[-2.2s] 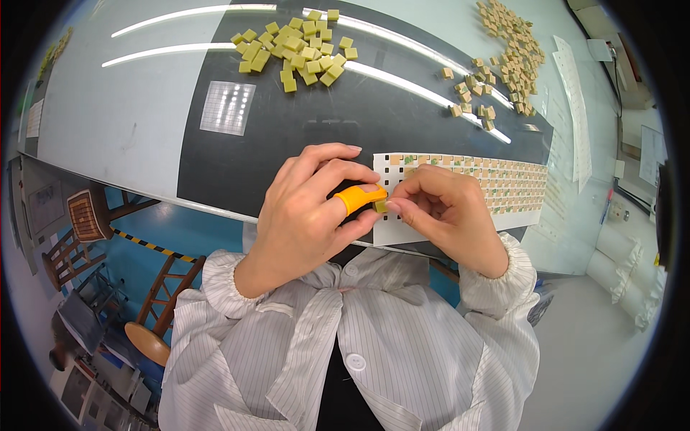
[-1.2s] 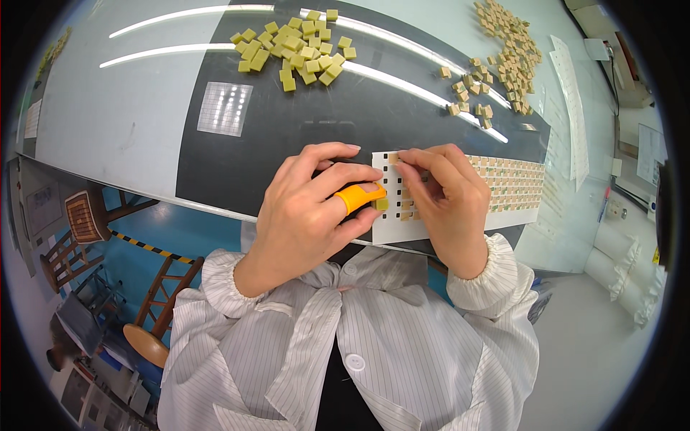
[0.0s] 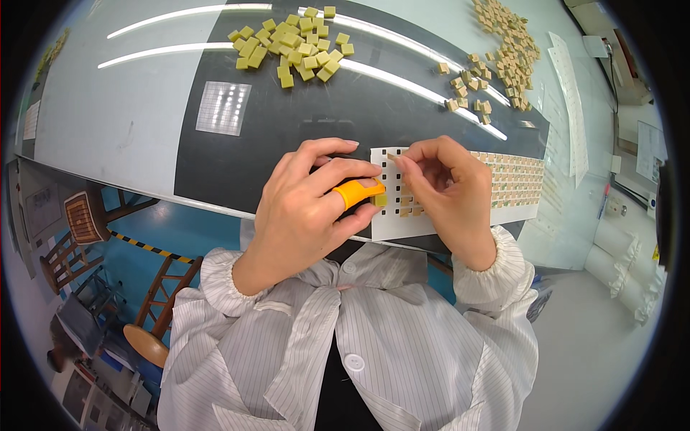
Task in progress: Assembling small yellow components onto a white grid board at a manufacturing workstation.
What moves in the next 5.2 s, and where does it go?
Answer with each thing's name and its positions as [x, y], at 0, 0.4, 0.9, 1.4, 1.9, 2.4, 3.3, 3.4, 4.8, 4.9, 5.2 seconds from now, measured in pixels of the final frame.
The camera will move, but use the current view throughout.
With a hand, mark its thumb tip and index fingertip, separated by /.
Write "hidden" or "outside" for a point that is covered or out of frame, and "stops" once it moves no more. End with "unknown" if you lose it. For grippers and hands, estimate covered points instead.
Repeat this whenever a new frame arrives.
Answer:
small yellow block: [379, 199] [380, 201] [380, 201] [381, 200] [380, 200] [382, 200] [402, 248] [403, 248] hidden hidden hidden
tan adhesive pad: [392, 157] [382, 200] [381, 200] [382, 200] [381, 200] [381, 198] [401, 248] [402, 249] hidden hidden hidden
right hand: [403, 162]/[411, 158] [389, 198]/[396, 203] [388, 196]/[395, 204] [389, 197]/[395, 202] [390, 196]/[396, 203] [382, 209]/[391, 201] [401, 244]/[410, 240] [401, 244]/[411, 240] [352, 67]/[344, 53] [351, 68]/[343, 53] [358, 70]/[347, 55]

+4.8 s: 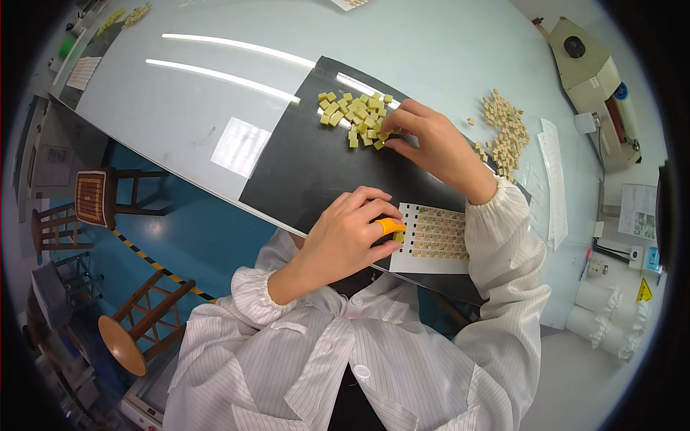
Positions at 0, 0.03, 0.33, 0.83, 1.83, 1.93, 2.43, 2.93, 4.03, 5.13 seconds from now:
small yellow block: hidden hidden hidden hidden [397, 131] [399, 134] [393, 131] [412, 173] hidden hidden
white grid sheet of adhesive pads: [444, 237] [444, 237] [444, 237] [444, 237] [444, 237] [444, 237] [444, 237] [444, 237] [444, 237] [467, 235]
left hand: [392, 245]/[393, 227] [392, 245]/[394, 227] [392, 245]/[393, 226] [393, 244]/[393, 227] [393, 244]/[394, 227] [393, 244]/[394, 228] [392, 241]/[390, 225] [394, 245]/[392, 226] [389, 260]/[370, 232] [392, 261]/[381, 236]
right hand: [392, 142]/[390, 131] [392, 142]/[389, 131] [395, 145]/[391, 133] [388, 149]/[385, 137] [400, 137]/[396, 125] [401, 143]/[397, 131] [396, 134]/[395, 125] [417, 181]/[414, 169] [413, 257]/[416, 243] [410, 260]/[410, 246]

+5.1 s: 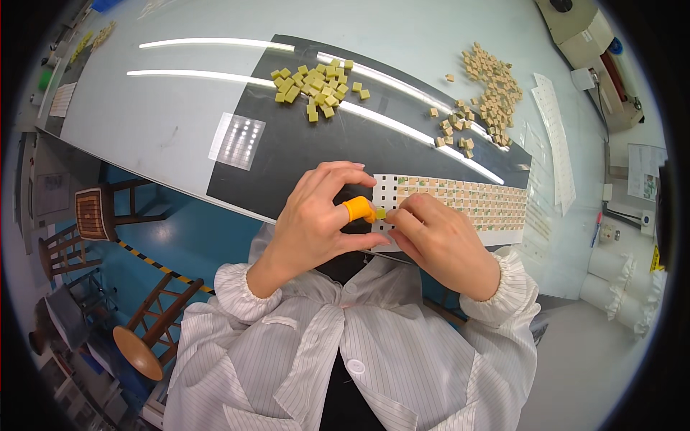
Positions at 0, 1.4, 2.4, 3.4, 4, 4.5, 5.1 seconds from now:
small yellow block: [379, 213] [387, 215] [390, 223] stops
white grid sheet of adhesive pads: [458, 206] [445, 212] [477, 199] stops
left hand: [376, 241]/[360, 215] [373, 224]/[376, 201] [382, 225]/[378, 211] [381, 227]/[379, 212] stops
right hand: [396, 239]/[394, 223] [425, 193]/[426, 188] [409, 192]/[410, 183] stops

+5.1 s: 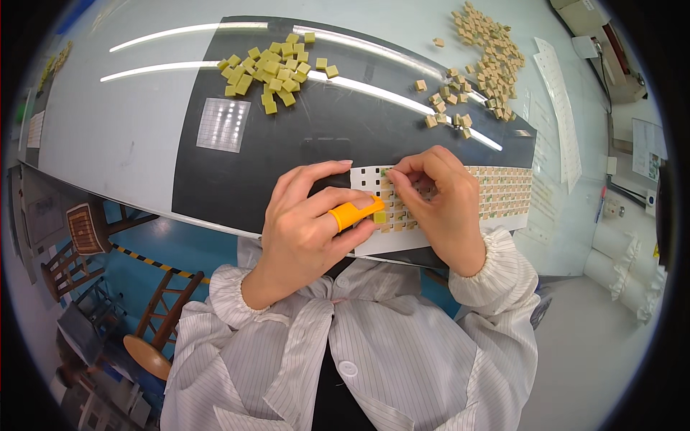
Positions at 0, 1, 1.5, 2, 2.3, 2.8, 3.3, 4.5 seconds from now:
tan adhesive pad with green print: [385, 172] [381, 218] [379, 218] [379, 217] [374, 220] hidden hidden hidden
right hand: [397, 176]/[402, 170] [387, 215]/[390, 218] [387, 215]/[390, 218] [384, 215]/[395, 203] [383, 234]/[388, 205] [390, 228]/[373, 220] [397, 225]/[384, 214] [386, 232]/[389, 211]

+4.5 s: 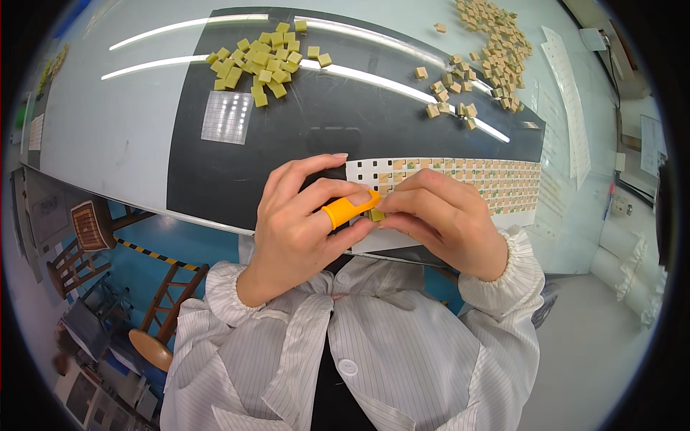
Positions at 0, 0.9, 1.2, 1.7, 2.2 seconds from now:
tan adhesive pad: [398, 164] [400, 164] [401, 168] [380, 212] [383, 211]
right hand: [386, 229]/[388, 208] [414, 172]/[415, 163] [412, 171]/[419, 166] [389, 208]/[396, 211] [393, 212]/[394, 210]

